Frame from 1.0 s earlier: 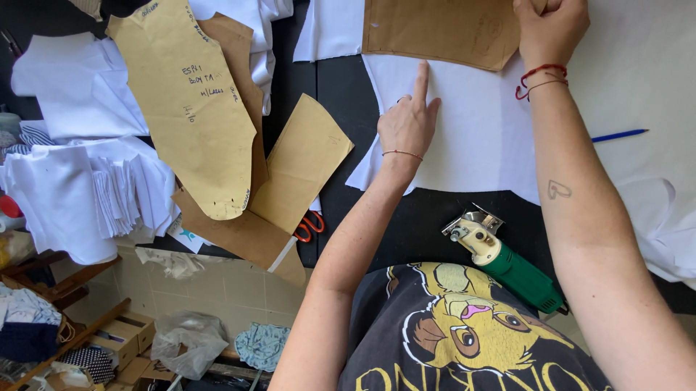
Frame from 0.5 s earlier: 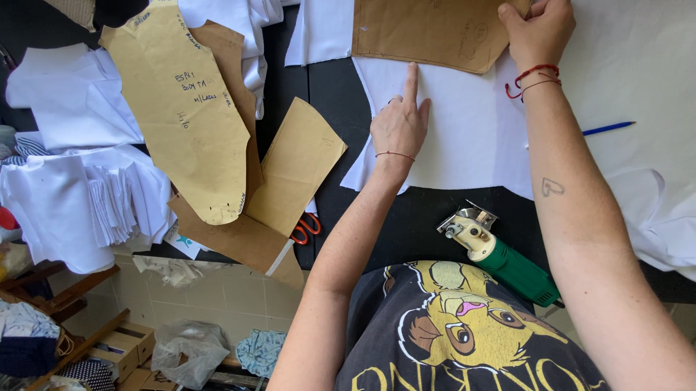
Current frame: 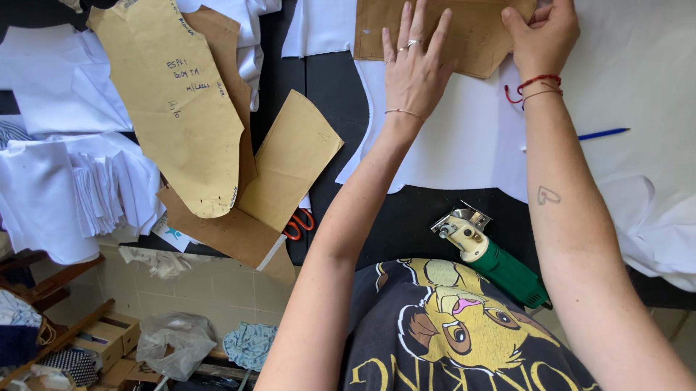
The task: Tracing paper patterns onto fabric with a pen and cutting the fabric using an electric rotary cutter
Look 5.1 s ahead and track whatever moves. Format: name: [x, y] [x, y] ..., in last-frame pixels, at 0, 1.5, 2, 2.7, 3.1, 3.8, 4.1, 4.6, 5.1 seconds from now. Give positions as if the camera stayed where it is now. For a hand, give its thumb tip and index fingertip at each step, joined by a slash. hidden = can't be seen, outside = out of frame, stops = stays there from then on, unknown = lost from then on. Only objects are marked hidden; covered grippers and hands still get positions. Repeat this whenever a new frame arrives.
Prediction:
brown paper pattern piece: [451, 30] [460, 24] [468, 16] [460, 24] [466, 25] [423, 80] stops
blue pen with white cap: [594, 135] [594, 135] [594, 135] [594, 135] [594, 135] [560, 157] [553, 172] [520, 228] [519, 248]
large yellow paper pattern with handwriting: [174, 103] [174, 103] [174, 103] [174, 103] [174, 103] [174, 103] [174, 103] [174, 103] [256, 97]
left hand: [453, 62]/[448, 11] [467, 52]/[453, 5] [468, 52]/[454, 4] [466, 51]/[448, 5] [467, 50]/[451, 6] [418, 80]/[422, 48] [353, 223]/[356, 219] [316, 222]/[315, 210] [263, 213]/[276, 207]
right hand: [508, 12]/[532, 15] [529, 10]/outside [528, 10]/outside [529, 10]/[546, 6] [527, 27]/[514, 3] [563, 159]/[569, 150] [557, 167]/[562, 167] [523, 204]/[501, 179] [529, 232]/[515, 202]

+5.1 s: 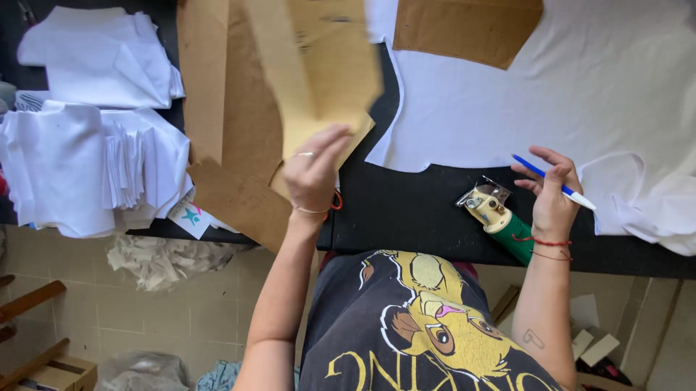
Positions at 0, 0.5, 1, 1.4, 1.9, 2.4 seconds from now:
blue pen with white cap: [554, 182] [642, 181] [608, 150] [595, 167] stops
large yellow paper pattern with handwriting: [318, 60] [516, 105] [499, 101] [513, 99] [514, 101] [511, 107]
left hand: [338, 141]/[349, 137] [416, 148]/[422, 158] [426, 131]/[429, 146] [399, 129]/[420, 121] [437, 128]/[430, 103] [429, 126]/[426, 107]
right hand: [563, 165]/[540, 154] [650, 152]/[622, 137] [589, 128]/[609, 117] [580, 148]/[591, 141] [577, 151]/[609, 128] [573, 151]/[597, 133]

